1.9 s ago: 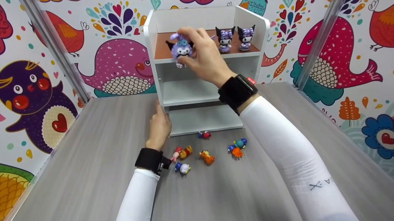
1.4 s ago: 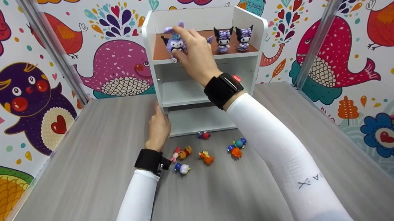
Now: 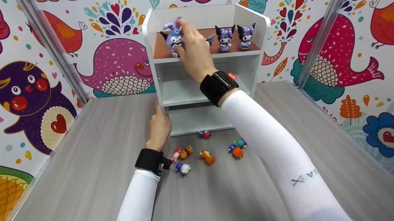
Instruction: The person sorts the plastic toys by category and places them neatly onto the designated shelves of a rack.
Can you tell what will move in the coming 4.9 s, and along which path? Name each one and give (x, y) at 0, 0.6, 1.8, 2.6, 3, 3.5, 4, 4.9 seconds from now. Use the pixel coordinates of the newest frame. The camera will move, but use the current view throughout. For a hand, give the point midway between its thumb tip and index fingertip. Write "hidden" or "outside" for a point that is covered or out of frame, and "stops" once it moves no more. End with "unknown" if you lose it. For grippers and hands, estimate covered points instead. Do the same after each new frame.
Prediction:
teal-hooded Doraemon figure: (240, 143) (240, 143) (240, 143) (240, 143) (236, 141) (233, 131) (232, 126) (237, 94)
right hand: (176, 37) (179, 42) (224, 120) (239, 145) (237, 145) (232, 135) (228, 128) (235, 96)

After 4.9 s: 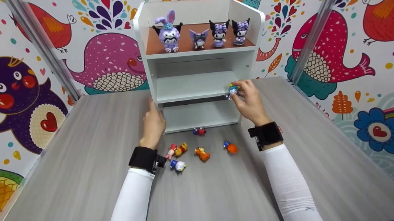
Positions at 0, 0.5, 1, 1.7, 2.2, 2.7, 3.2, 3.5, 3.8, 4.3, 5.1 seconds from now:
teal-hooded Doraemon figure: (232, 91) (230, 83) stops
orange-maned Doraemon figure: (231, 147) (231, 147) (231, 147) (231, 147) (231, 147) (231, 147) (231, 147) (231, 147) (231, 147) (226, 141) (222, 126)
right hand: (230, 93) (230, 84) (230, 83) (229, 83) (236, 88) (223, 121) (216, 138) (220, 144) (224, 148) (227, 147) (218, 131)

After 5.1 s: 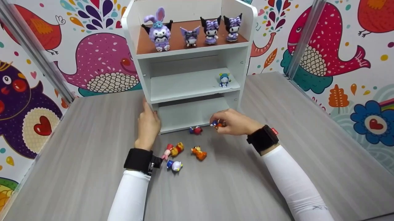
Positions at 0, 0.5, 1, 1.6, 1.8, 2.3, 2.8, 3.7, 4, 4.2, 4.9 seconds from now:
orange-maned Doraemon figure: (217, 124) (216, 117) (219, 109) (214, 82) (211, 78) (206, 81) stops
right hand: (214, 129) (211, 120) (210, 111) (211, 82) (209, 79) (204, 80) (205, 83) (205, 83) (209, 82) (208, 91) (197, 127)

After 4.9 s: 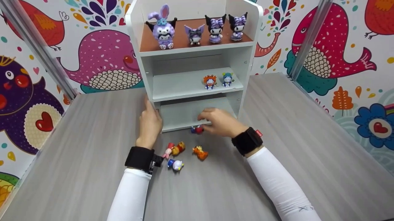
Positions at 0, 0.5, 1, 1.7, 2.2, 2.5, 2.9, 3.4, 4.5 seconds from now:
red-and-black-hooded Doraemon figure: (197, 130) (197, 130) (198, 131) (200, 137) (200, 127) (199, 126) (198, 125) (197, 123) (195, 83)
right hand: (199, 126) (198, 136) (199, 138) (201, 140) (198, 132) (198, 132) (195, 129) (193, 126) (194, 83)

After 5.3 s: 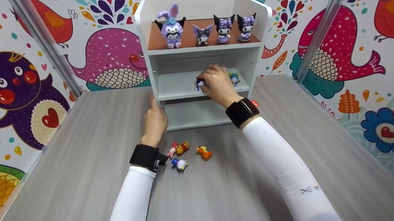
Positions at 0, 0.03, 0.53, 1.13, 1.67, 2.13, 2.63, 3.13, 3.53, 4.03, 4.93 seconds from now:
white-hooded Doraemon figure: (180, 164) (180, 164) (180, 164) (180, 164) (180, 164) (180, 164) (180, 165) (183, 163) (181, 152) (189, 138) (184, 81)
right hand: (200, 85) (200, 85) (199, 85) (200, 85) (189, 143) (182, 172) (183, 171) (186, 169) (183, 155) (186, 143) (183, 82)

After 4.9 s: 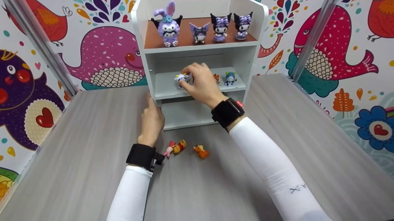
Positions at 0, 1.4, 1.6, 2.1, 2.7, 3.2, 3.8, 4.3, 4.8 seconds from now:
orange Tigger figure: (201, 152) (201, 152) (201, 152) (201, 152) (201, 152) (201, 152) (200, 148) (204, 131) (210, 120)
right hand: (180, 81) (177, 84) (177, 84) (179, 84) (189, 86) (195, 144) (200, 155) (199, 138) (204, 127)

